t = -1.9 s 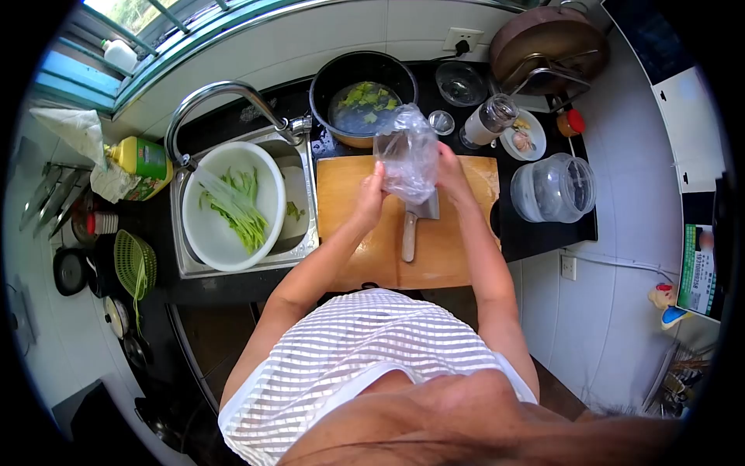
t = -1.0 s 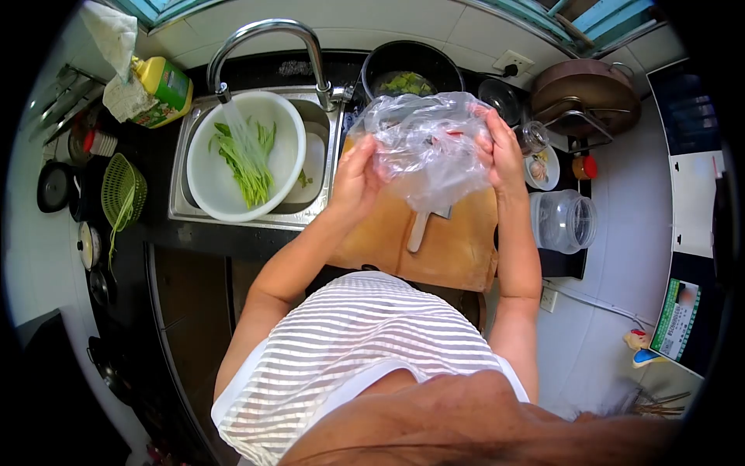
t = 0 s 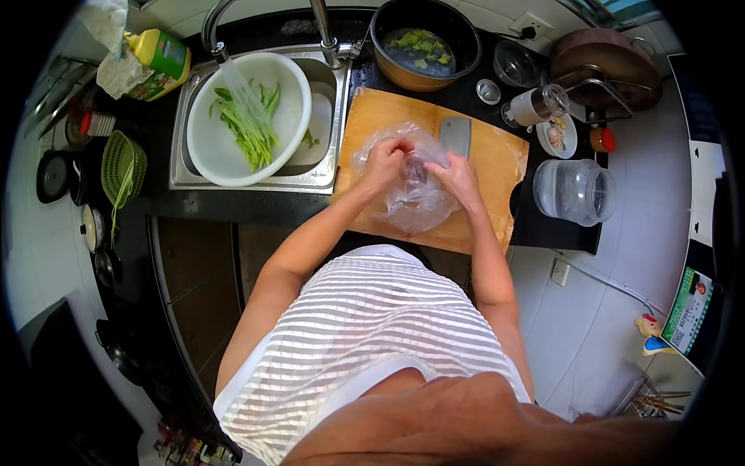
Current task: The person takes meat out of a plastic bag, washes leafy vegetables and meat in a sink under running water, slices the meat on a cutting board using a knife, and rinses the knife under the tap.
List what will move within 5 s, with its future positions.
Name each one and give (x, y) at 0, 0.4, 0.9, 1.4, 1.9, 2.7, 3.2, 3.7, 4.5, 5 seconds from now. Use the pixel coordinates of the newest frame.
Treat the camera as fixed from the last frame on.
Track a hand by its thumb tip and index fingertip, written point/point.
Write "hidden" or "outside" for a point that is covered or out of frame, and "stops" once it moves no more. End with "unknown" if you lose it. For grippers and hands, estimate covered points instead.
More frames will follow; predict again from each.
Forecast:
clear plastic bag: (410, 181) (407, 186) (412, 192) (432, 189) (481, 165) (473, 322) (455, 399) (456, 433) (445, 420) (433, 403)
raw pork pieces: (414, 170) (420, 160) (410, 158) (382, 163) (355, 156) (392, 151) stops
left hand: (407, 154)/(413, 152) (406, 151)/(410, 142) (392, 131)/(413, 135) (366, 131)/(404, 143) (346, 131)/(366, 138) (416, 264)/(430, 257) (448, 398)/(453, 399) (457, 435)/(466, 433) (471, 405)/(470, 399) (458, 383)/(456, 378)
right hand: (430, 166)/(440, 163) (438, 164)/(436, 152) (441, 137)/(409, 137) (448, 158)/(442, 145) (524, 186)/(524, 174) (476, 363)/(500, 347) (426, 402)/(436, 398) (453, 434)/(455, 432) (444, 420)/(444, 419) (434, 403)/(432, 402)

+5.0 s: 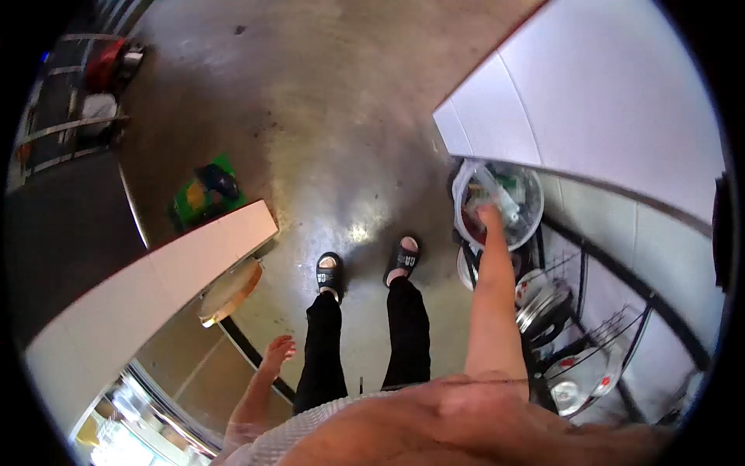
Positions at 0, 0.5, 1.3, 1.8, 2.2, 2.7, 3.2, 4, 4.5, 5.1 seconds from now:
left hand: (289, 342)/(291, 337) (274, 417)/(277, 408) outside outside outside (239, 458)/(240, 455) (245, 458)/(249, 455) (236, 460)/(236, 458) (244, 452)/(249, 451) (245, 453)/(249, 451)
right hand: (477, 208)/(478, 210) (457, 241)/(466, 246) (247, 453)/(247, 450) outside (242, 459)/(242, 456) (238, 456)/(238, 453) (235, 444)/(232, 442) (227, 455)/(225, 452) (245, 453)/(238, 450) (239, 451)/(236, 449)

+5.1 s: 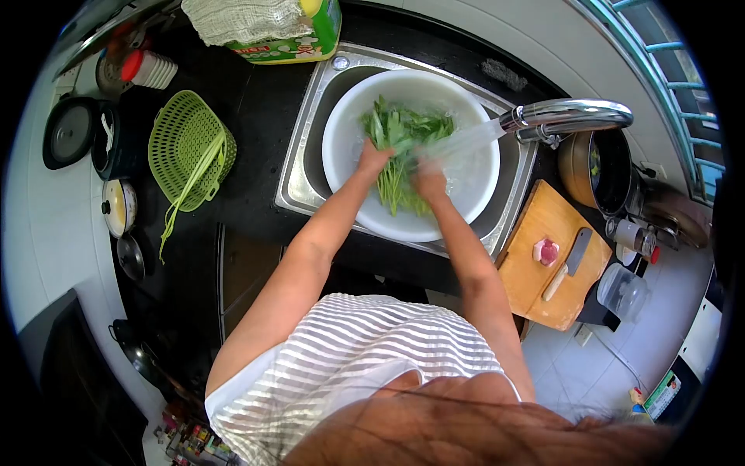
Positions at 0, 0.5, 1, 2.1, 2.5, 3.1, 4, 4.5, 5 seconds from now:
bunch of leafy greens: (404, 151) (405, 148) (408, 151) (405, 147) (420, 152) (405, 145) (348, 144) (331, 156) (340, 165)
white plastic basin: (411, 156) (411, 156) (411, 156) (411, 156) (411, 156) (411, 156) (411, 156) (433, 165) (446, 190)
left hand: (391, 146)/(377, 137) (406, 167)/(397, 141) (390, 147)/(370, 131) (434, 180)/(428, 148) (412, 163)/(402, 134) (411, 154)/(397, 146) (357, 153)/(356, 152) (340, 159)/(344, 157) (345, 166)/(352, 167)
right hand: (420, 171)/(424, 149) (407, 193)/(409, 163) (435, 157)/(441, 146) (561, 148)/(565, 145) (492, 167)/(498, 154) (428, 144)/(404, 145) (495, 211)/(486, 202) (494, 204)/(491, 202) (514, 195)/(504, 196)

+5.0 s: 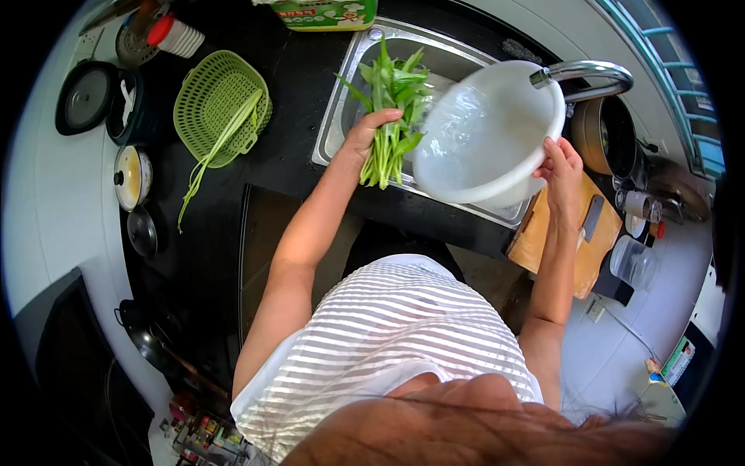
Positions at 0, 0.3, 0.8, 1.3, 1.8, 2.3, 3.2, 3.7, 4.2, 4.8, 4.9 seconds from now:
raw pork pieces: (566, 214) (566, 214) (566, 214) (566, 214) (566, 214) (566, 214) (566, 214) (566, 214) (570, 212) (556, 196) (547, 196)
bunch of leafy greens: (390, 114) (394, 112) (397, 111) (426, 114) (482, 179) (410, 133) (313, 94) stops
white plastic basin: (491, 134) (513, 138) (539, 146) (553, 169) (459, 162) (392, 133) (279, 99) stops
green plastic colander: (222, 108) (222, 108) (222, 108) (222, 108) (222, 108) (221, 107) (171, 168) (183, 164) stops
long green stalks: (218, 143) (218, 143) (218, 143) (218, 143) (218, 143) (214, 153) (180, 205) stops
left hand: (398, 112)/(403, 115) (399, 110)/(409, 110) (403, 109)/(418, 108) (443, 114)/(451, 112) (454, 184)/(443, 151) (223, 150)/(221, 151) (177, 210)/(191, 208) (231, 186)/(229, 168) (573, 227)/(581, 215) (569, 192)/(568, 188) (560, 190)/(559, 185)
right hand: (549, 137)/(539, 140) (555, 137)/(551, 143) (568, 165)/(569, 174) (603, 202)/(597, 202) (559, 200)/(549, 186) (510, 161)/(495, 151) (424, 136)/(419, 130) (591, 240)/(595, 237) (586, 248)/(588, 243) (589, 227)/(590, 222) (579, 216)/(585, 211)

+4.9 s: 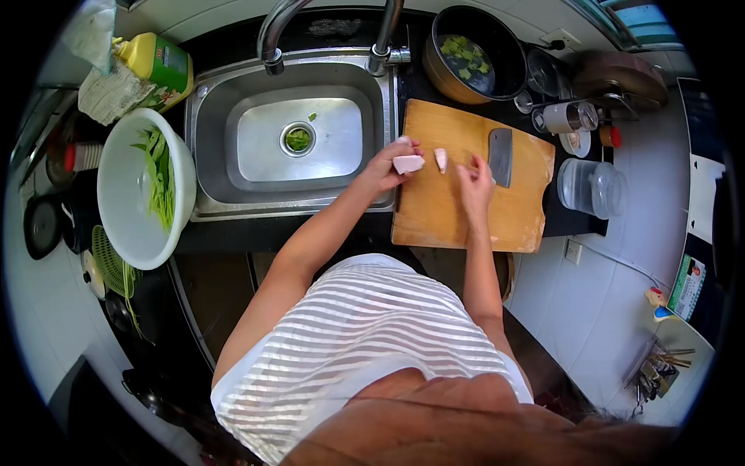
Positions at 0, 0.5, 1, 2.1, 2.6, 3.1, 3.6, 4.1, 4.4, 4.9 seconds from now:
raw pork pieces: (409, 161) (361, 163) (292, 132) (282, 137) (278, 131) (303, 105) (297, 118) (284, 127) (292, 129) (281, 128)
left hand: (411, 149)/(416, 143) (345, 144)/(372, 131) (271, 123)/(288, 107) (251, 137)/(260, 128) (255, 126)/(267, 118) (292, 104)/(286, 95) (261, 116)/(267, 114) (273, 121)/(279, 106) (291, 127)/(289, 118) (282, 125)/(279, 114)
right hand: (461, 166)/(471, 157) (383, 151)/(385, 135) (406, 29)/(402, 37) (285, 107)/(280, 111) (264, 133)/(264, 118) (300, 108)/(299, 96) (301, 88)/(295, 99) (278, 106)/(282, 134) (277, 113)/(282, 122) (271, 113)/(271, 119)

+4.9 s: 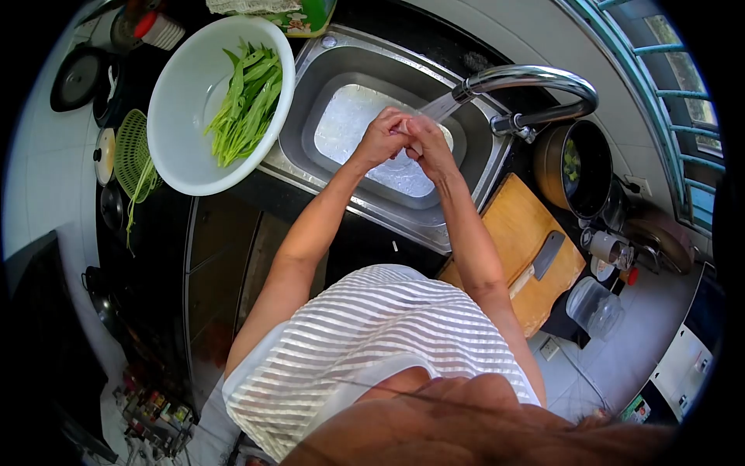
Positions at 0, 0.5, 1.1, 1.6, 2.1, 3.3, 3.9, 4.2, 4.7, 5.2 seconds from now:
raw pork pieces: (405, 135) (378, 140) (409, 144) (411, 137) (378, 143) (500, 251) (520, 270) (523, 270) (517, 257) (517, 241)
cleaver with pale handle: (541, 261) (541, 261) (541, 261) (541, 261) (541, 261) (541, 261) (541, 261) (541, 261) (549, 278) (541, 285)
left hand: (414, 137)/(416, 124) (382, 133)/(383, 129) (412, 132)/(415, 125) (421, 121)/(423, 118) (392, 138)/(388, 136) (513, 249)/(512, 246) (530, 266)/(529, 261) (531, 270)/(532, 261) (523, 250)/(526, 237) (519, 234)/(520, 226)
right hand: (413, 121)/(405, 124) (417, 115)/(412, 103) (434, 106)/(425, 107) (528, 148)/(539, 141) (524, 208)/(536, 195) (568, 334)/(574, 329) (667, 399)/(674, 397) (548, 327)/(563, 313) (540, 310)/(553, 297) (535, 317)/(545, 305)

